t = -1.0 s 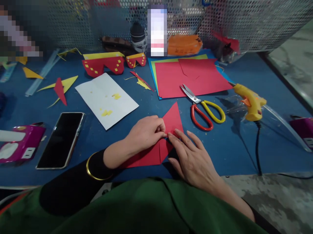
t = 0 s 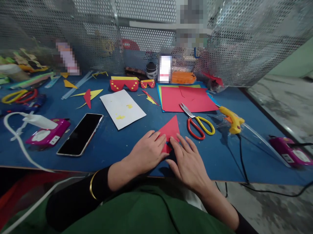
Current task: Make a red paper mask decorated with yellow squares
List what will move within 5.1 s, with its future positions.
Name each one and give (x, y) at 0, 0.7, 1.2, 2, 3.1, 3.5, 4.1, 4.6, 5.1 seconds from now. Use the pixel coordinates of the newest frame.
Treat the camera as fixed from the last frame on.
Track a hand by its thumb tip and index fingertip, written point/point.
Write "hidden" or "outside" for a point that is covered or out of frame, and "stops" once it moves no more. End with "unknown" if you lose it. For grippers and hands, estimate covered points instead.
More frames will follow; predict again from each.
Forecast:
red paper mask cutout: (167, 138) (166, 139) (165, 139) (158, 131) (169, 147) (167, 144) (167, 143) stops
left hand: (169, 152)/(167, 140) (164, 151)/(167, 140) (165, 150)/(165, 137) (158, 146)/(159, 144) (157, 151)/(155, 154) (158, 149)/(158, 149) (154, 146)/(154, 147) (154, 146)/(154, 145) (150, 142)/(153, 142)
right hand: (165, 158)/(169, 140) (165, 165)/(171, 141) (183, 148)/(180, 136) (174, 136)/(172, 137) (166, 165)/(168, 160) (164, 147)/(163, 148) (165, 146)/(167, 148) stops

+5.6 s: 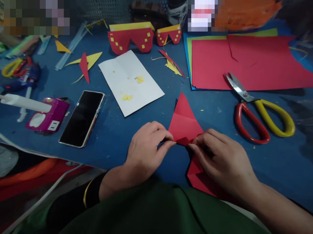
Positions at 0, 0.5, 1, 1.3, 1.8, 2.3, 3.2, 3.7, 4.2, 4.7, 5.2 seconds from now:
red paper mask cutout: (193, 140) (192, 140) (195, 142) (196, 145) (195, 145) (195, 147) (194, 145) (196, 148) (196, 149) (194, 150) (194, 146)
left hand: (173, 139)/(171, 140) (174, 138)/(170, 141) (172, 137)/(169, 141) (171, 137)/(169, 142) (169, 137)/(167, 141) (186, 167)/(188, 145) (186, 166)/(188, 141) (176, 167)/(180, 144) (175, 168)/(172, 144) (185, 180)/(179, 141) (197, 179)/(190, 137)
right hand: (191, 143)/(194, 148) (191, 143)/(195, 150) (197, 141)/(199, 144) (205, 173)/(191, 145) (196, 194)/(189, 151) (195, 185)/(189, 151) (197, 180)/(187, 150) (198, 177)/(186, 152) (198, 177)/(188, 152) (198, 182)/(188, 152) (196, 186)/(189, 151)

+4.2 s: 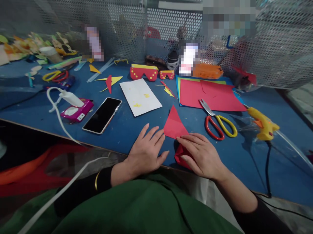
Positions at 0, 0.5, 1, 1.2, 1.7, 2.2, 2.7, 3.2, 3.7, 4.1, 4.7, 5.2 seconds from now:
red paper mask cutout: (181, 137) (180, 137) (180, 136) (181, 136) (181, 137) (180, 138) (182, 138) (184, 127) (193, 113) (192, 111) (191, 114) (194, 113)
left hand: (167, 150)/(166, 136) (174, 159)/(171, 133) (182, 160)/(178, 132) (182, 162)/(177, 132) (175, 167)/(172, 134) (168, 145)/(166, 128) (172, 134)/(167, 120) (178, 121)/(169, 108) (193, 101)/(185, 106) (187, 102)/(182, 108) (188, 102)/(182, 109) (183, 96)/(179, 105)
right hand: (182, 155)/(176, 140) (182, 156)/(176, 140) (181, 157)/(177, 140) (181, 157)/(177, 140) (180, 159)/(177, 140) (187, 148)/(179, 138) (174, 123)/(180, 122) (187, 105)/(191, 110) (193, 103)/(192, 103) (188, 106)/(187, 101) (184, 110)/(184, 105) (188, 109)/(187, 102)

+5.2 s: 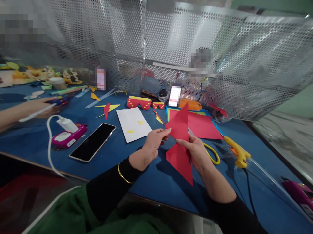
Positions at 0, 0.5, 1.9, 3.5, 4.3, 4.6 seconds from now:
red paper mask cutout: (181, 142) (174, 121) (180, 132) (179, 128) (186, 135) (186, 137)
yellow hot glue gun: (239, 151) (239, 151) (239, 151) (280, 168) (203, 162) (200, 162)
left hand: (172, 127)/(169, 134) (164, 117)/(161, 129) (173, 134)/(175, 132) (173, 132)/(176, 131) (176, 136)/(181, 132) (176, 137)/(181, 132)
right hand: (176, 139)/(176, 132) (185, 126)/(189, 121) (186, 140)/(184, 138) (274, 171)/(258, 164) (196, 169)/(196, 161) (194, 168)/(193, 163)

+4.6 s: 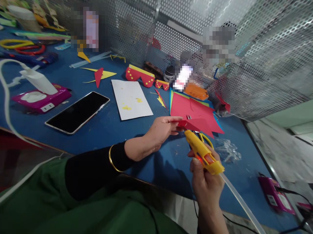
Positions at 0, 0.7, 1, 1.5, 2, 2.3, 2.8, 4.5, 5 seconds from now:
red paper mask cutout: (190, 125) (189, 125) (189, 126) (188, 125) (188, 125) (188, 125) (188, 125) (188, 114) (187, 116)
yellow hot glue gun: (203, 153) (203, 152) (203, 153) (203, 152) (202, 152) (202, 152) (203, 152) hidden (233, 148)
right hand: (194, 158)/(192, 152) (193, 158)/(191, 157) (192, 157)/(193, 149) (192, 157)/(192, 155) (192, 157)/(192, 151) (191, 156)/(192, 152) (192, 156)/(192, 162) unknown

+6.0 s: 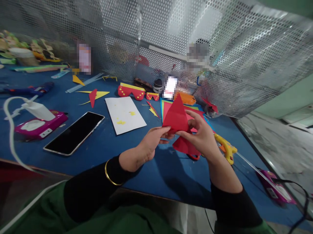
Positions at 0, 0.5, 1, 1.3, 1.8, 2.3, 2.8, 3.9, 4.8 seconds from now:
red paper mask cutout: (180, 127) (178, 134) (176, 137) stops
left hand: (171, 127)/(175, 131) (172, 127)/(172, 130) (172, 128)/(171, 129) (172, 127)/(170, 129) (172, 126)/(170, 129) (171, 125)/(169, 130) (170, 121)/(167, 130) (171, 127)/(169, 130) (169, 123)/(165, 129)
right hand: (177, 130)/(185, 111) (175, 129)/(176, 121) (169, 133)/(170, 126) (169, 134)/(169, 126) (167, 135)/(168, 126) (168, 134)/(169, 126) (170, 133)/(171, 125) (168, 134)/(169, 127) (171, 133)/(172, 126)

